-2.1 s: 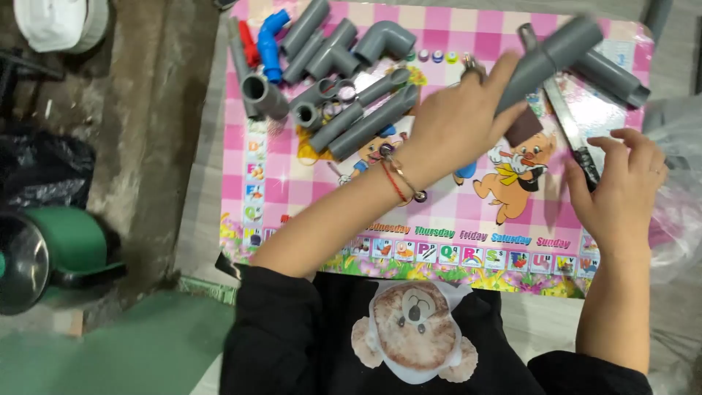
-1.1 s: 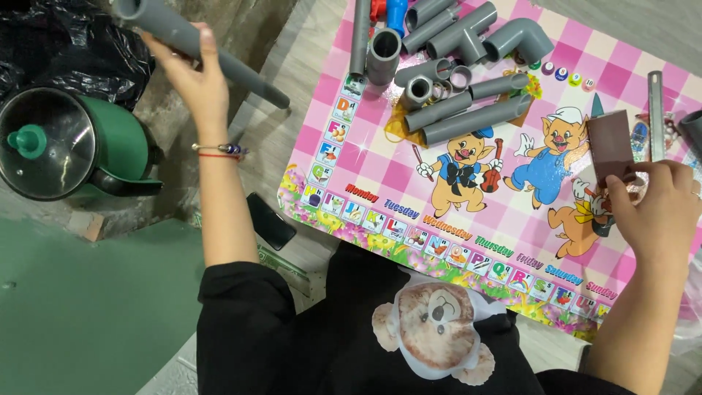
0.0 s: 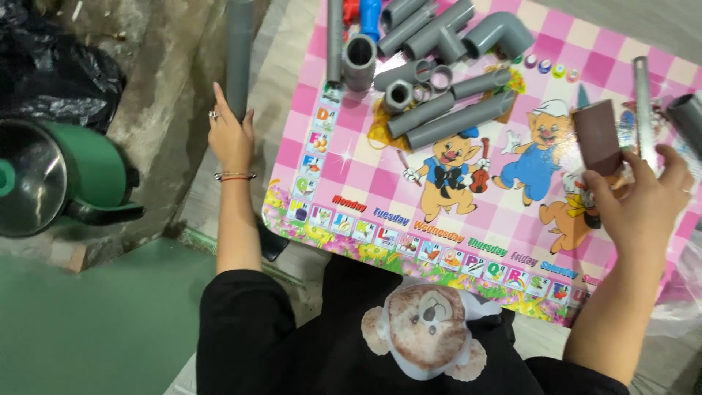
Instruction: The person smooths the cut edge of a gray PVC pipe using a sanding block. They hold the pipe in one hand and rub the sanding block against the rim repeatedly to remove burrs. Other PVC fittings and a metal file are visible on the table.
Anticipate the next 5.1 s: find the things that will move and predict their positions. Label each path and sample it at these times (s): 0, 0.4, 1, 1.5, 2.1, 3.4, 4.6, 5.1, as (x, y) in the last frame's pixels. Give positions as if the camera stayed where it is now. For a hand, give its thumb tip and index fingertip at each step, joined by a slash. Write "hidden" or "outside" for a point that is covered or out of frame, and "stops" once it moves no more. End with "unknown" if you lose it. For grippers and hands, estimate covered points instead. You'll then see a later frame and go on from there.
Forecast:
long gray PVC pipe: (238, 71) (241, 169) (254, 172) (269, 176) stops
brown sanding block: (598, 138) (577, 144) (585, 146) (647, 145) (650, 173) (586, 204) (608, 194) (635, 193)
short gray angle-cut PVC pipe: (480, 83) (480, 83) (480, 83) (480, 83) hidden (558, 202) (545, 182) (548, 186)
left hand: (251, 110)/(213, 88) (253, 169)/(243, 151) (251, 153)/(241, 141) (443, 155)/(456, 133) (506, 65)/(533, 49) (545, 206)/(575, 194) (549, 196)/(555, 172) (550, 201)/(558, 179)
right hand: (591, 175)/(624, 152) (569, 180)/(596, 158) (596, 163)/(613, 163) (659, 170)/(660, 162) (653, 173)/(644, 161) (570, 208)/(577, 193) (591, 196)/(596, 183) (632, 191)/(596, 175)

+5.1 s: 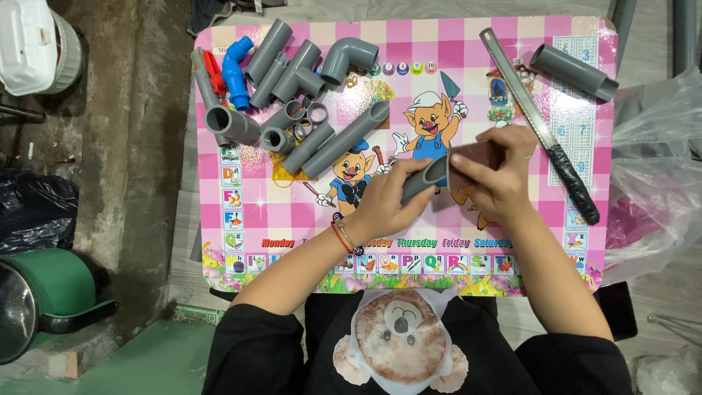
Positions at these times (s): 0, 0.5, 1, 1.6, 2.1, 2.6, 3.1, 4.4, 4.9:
brown sanding block: (474, 165) (458, 184) (467, 178) (468, 177) (462, 173) (683, 138) (655, 192) (473, 148) (444, 154)
short gray angle-cut PVC pipe: (424, 178) (424, 183) (423, 185) (421, 176) (421, 178) (280, 177) (203, 205) (410, 151) (405, 153)
left hand: (428, 192)/(426, 169) (427, 194)/(430, 172) (426, 193)/(428, 170) (421, 188)/(419, 166) (425, 186)/(421, 164) (302, 173)/(287, 153) (219, 199)/(224, 202) (416, 161)/(415, 149) (416, 166)/(420, 142)
right hand: (477, 163)/(444, 159) (455, 185)/(424, 186) (458, 182)/(435, 181) (473, 180)/(437, 178) (474, 169)/(440, 163) (666, 129)/(701, 103) (648, 188)/(666, 163) (477, 176)/(481, 143) (433, 162)/(431, 145)

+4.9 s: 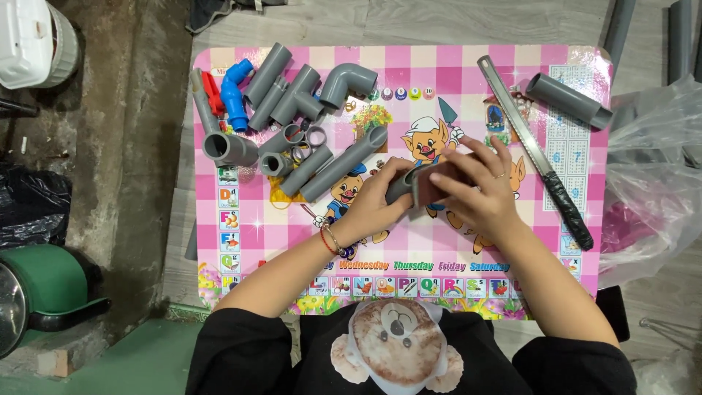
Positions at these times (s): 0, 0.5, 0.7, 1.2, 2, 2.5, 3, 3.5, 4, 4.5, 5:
brown sanding block: (441, 183) (442, 181) (430, 190) (454, 166) (432, 186) (451, 169) (431, 185) (456, 162) (431, 181) (436, 176) (452, 159)
left hand: (413, 194)/(417, 170) (411, 193)/(412, 175) (412, 195)/(412, 176) (411, 190)/(410, 175) (413, 193)/(413, 173) (414, 191)/(412, 172) (412, 194)/(415, 175) (409, 190)/(415, 168) (414, 188)/(426, 158) (409, 180)/(419, 147) (409, 184)/(415, 151)
right hand: (430, 190)/(428, 176) (441, 179)/(434, 177) (429, 187)/(418, 191) (450, 170)/(442, 162) (429, 189)/(418, 191) (444, 172)/(437, 170) (430, 187)/(417, 186) (447, 172)/(442, 164) (427, 188)/(418, 182) (428, 187)/(424, 170) (442, 174)/(440, 156)

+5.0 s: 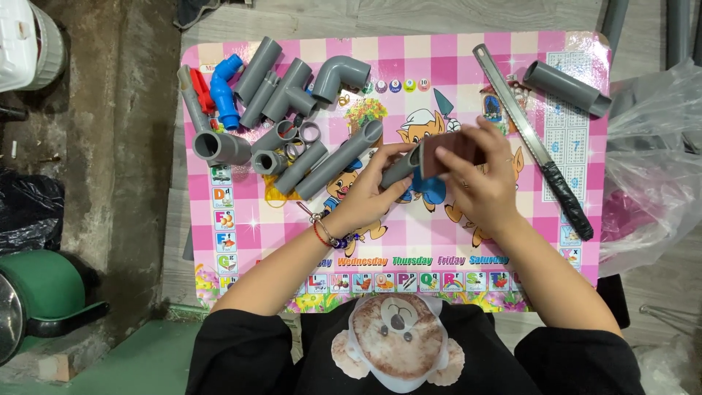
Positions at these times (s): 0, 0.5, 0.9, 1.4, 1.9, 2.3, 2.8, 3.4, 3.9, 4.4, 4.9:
brown sanding block: (450, 153) (419, 185) (439, 169) (435, 175) (438, 170) (446, 161) (433, 177) (447, 162) (431, 178) (443, 168) (435, 174)
left hand: (407, 179)/(412, 146) (407, 175)/(410, 143) (404, 177)/(409, 147) (404, 176)/(409, 147) (401, 176)/(409, 148) (403, 179)/(410, 149) (398, 185)/(410, 153) (399, 184)/(412, 155) (397, 187)/(411, 158) stops
right hand: (440, 168)/(438, 150) (415, 197)/(408, 184) (428, 181)/(423, 163) (425, 189)/(419, 171) (425, 181)/(418, 164) (434, 175)/(432, 156) (422, 192)/(418, 172) (436, 175)/(436, 154) (422, 190)/(418, 173) (432, 183)/(429, 161) (426, 187)/(422, 170)

